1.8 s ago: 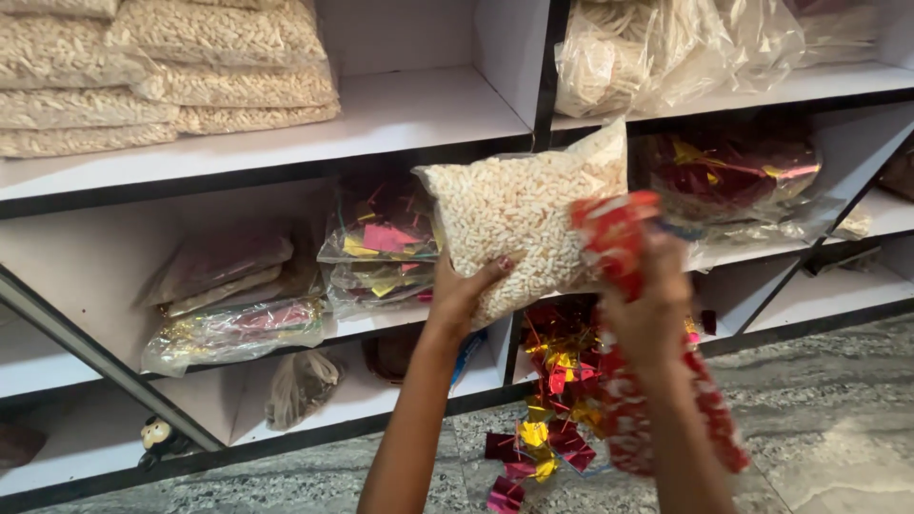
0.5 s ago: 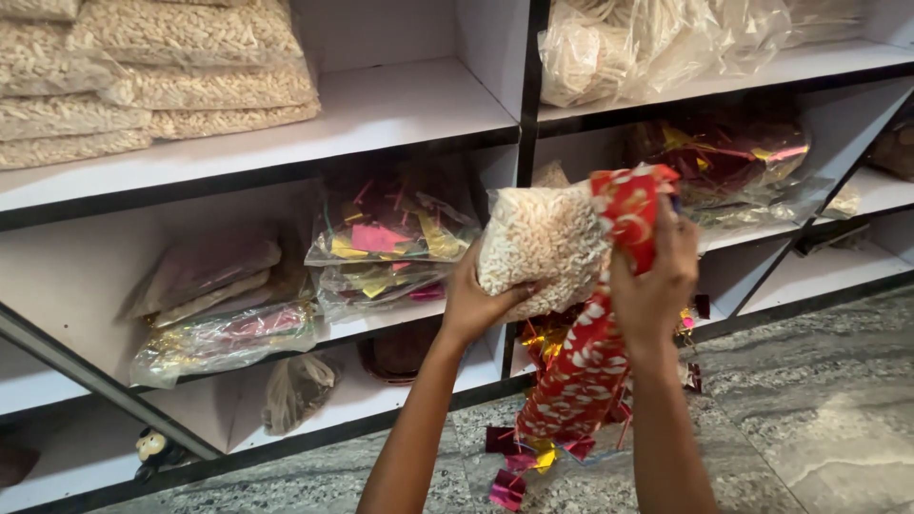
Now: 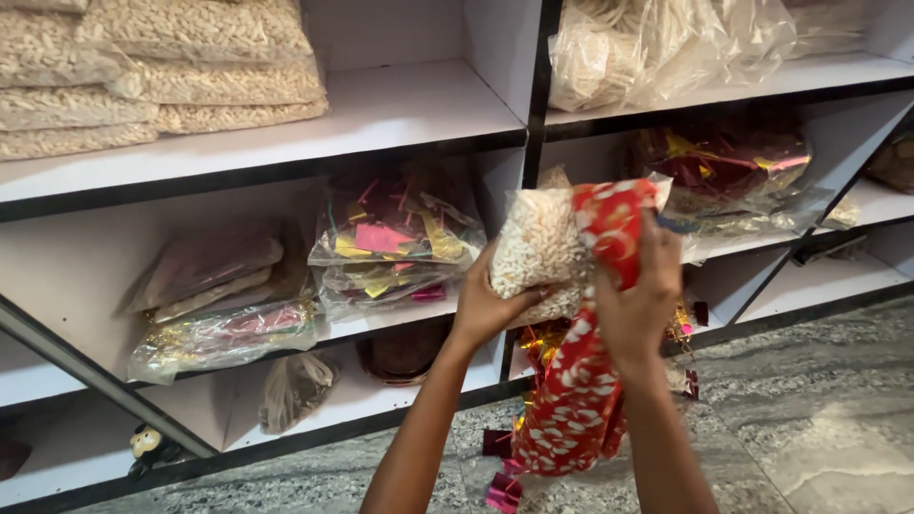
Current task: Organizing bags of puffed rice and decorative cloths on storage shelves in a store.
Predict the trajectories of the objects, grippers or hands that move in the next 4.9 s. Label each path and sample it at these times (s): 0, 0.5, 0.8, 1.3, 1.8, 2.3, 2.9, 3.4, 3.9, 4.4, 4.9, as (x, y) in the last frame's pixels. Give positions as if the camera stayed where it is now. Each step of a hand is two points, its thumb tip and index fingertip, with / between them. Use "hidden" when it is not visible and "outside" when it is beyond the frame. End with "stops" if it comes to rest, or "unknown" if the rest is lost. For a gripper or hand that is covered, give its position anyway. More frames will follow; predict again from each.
clear bag of puffed rice: (557, 248) (534, 221) (534, 207) (541, 189) (539, 193) (530, 210) (546, 239) (544, 237) (552, 248) stops
red floral cloth: (586, 336) (594, 340) (560, 338) (537, 342) (534, 348) (553, 349) (576, 340) (574, 338) (582, 336) (584, 333) (572, 343)
left hand: (542, 293)/(514, 233) (513, 264)/(493, 229) (505, 251)/(484, 226) (476, 242)/(491, 227) (480, 246)/(494, 232) (510, 258)/(499, 227) (535, 285)/(526, 252) (532, 285)/(520, 250) (539, 291)/(525, 255) stops
right hand: (601, 256)/(643, 208) (608, 268)/(652, 216) (574, 279)/(597, 241) (513, 319)/(530, 294) (532, 315)/(551, 278) (567, 288)/(590, 240) (579, 278)/(605, 235) (572, 288)/(592, 242) (592, 264)/(623, 223) (598, 264)/(632, 221) (589, 268)/(624, 220)

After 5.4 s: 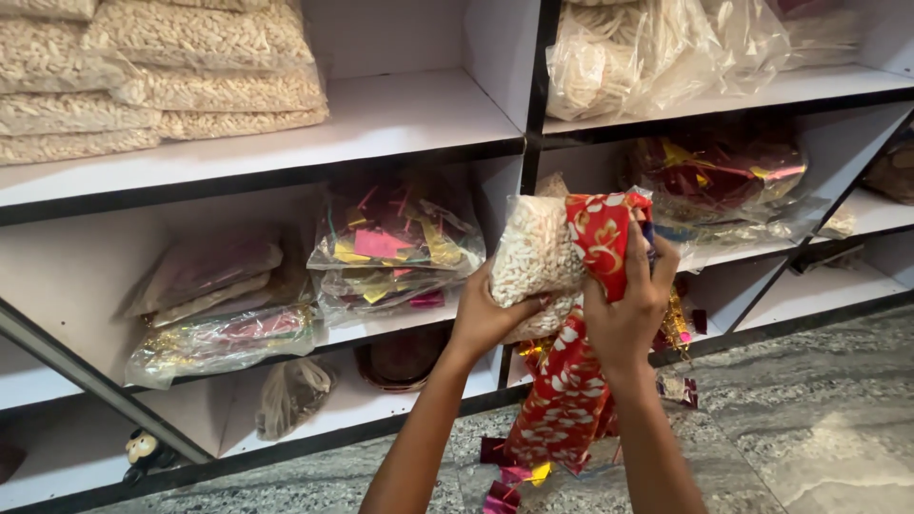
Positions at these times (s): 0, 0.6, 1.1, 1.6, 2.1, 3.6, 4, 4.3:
clear bag of puffed rice: (551, 257) (563, 225) (543, 269) (530, 238) (525, 228) (485, 222) (465, 262) (443, 275)
red floral cloth: (578, 337) (556, 345) (583, 346) (565, 332) (557, 340) (591, 348) (476, 412) (517, 347)
left hand: (545, 304)/(528, 257) (547, 300)/(528, 258) (548, 310)/(533, 267) (514, 281)/(502, 251) (515, 278)/(501, 245) (443, 256)/(499, 257) (432, 267)/(446, 265) (416, 277)/(413, 259)
right hand: (586, 268)/(627, 221) (555, 293)/(576, 251) (581, 282)/(596, 242) (583, 267)/(619, 230) (562, 276)/(594, 239) (498, 315)/(505, 262) (458, 369)/(444, 318) (503, 287)/(525, 234)

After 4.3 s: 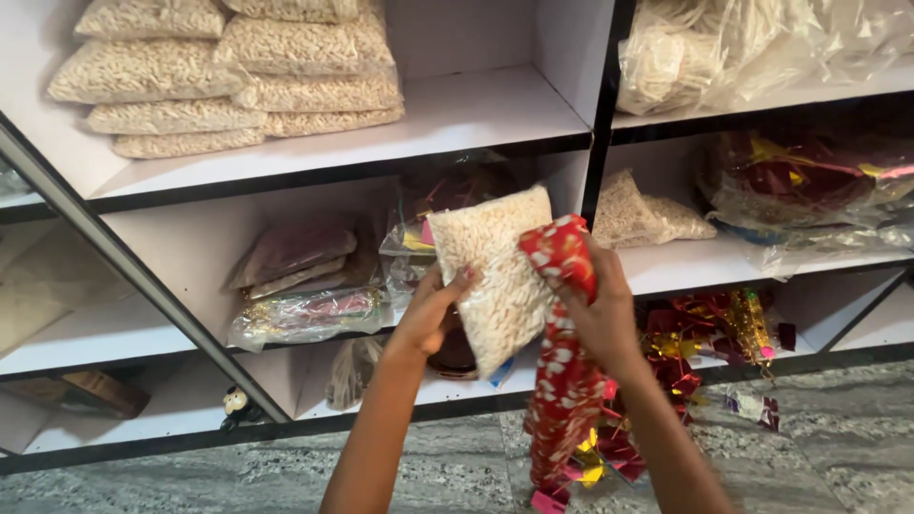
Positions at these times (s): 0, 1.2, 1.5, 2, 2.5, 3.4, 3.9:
clear bag of puffed rice: (496, 274) (549, 262) (517, 235) (667, 195) (728, 266) (645, 203) (651, 200)
red floral cloth: (563, 350) (568, 409) (522, 379) (528, 384) (506, 365) (472, 380) (466, 373)
left hand: (469, 273)/(469, 256) (509, 277)/(538, 270) (468, 257)/(487, 247) (505, 273)/(499, 273) (464, 274)/(454, 266) (442, 276)/(433, 269) (438, 275)/(430, 267)
right hand: (553, 290)/(579, 239) (563, 294)/(564, 281) (564, 333)/(554, 271) (718, 237)/(703, 217) (784, 286)/(760, 256) (631, 215)/(674, 212) (633, 209)/(664, 196)

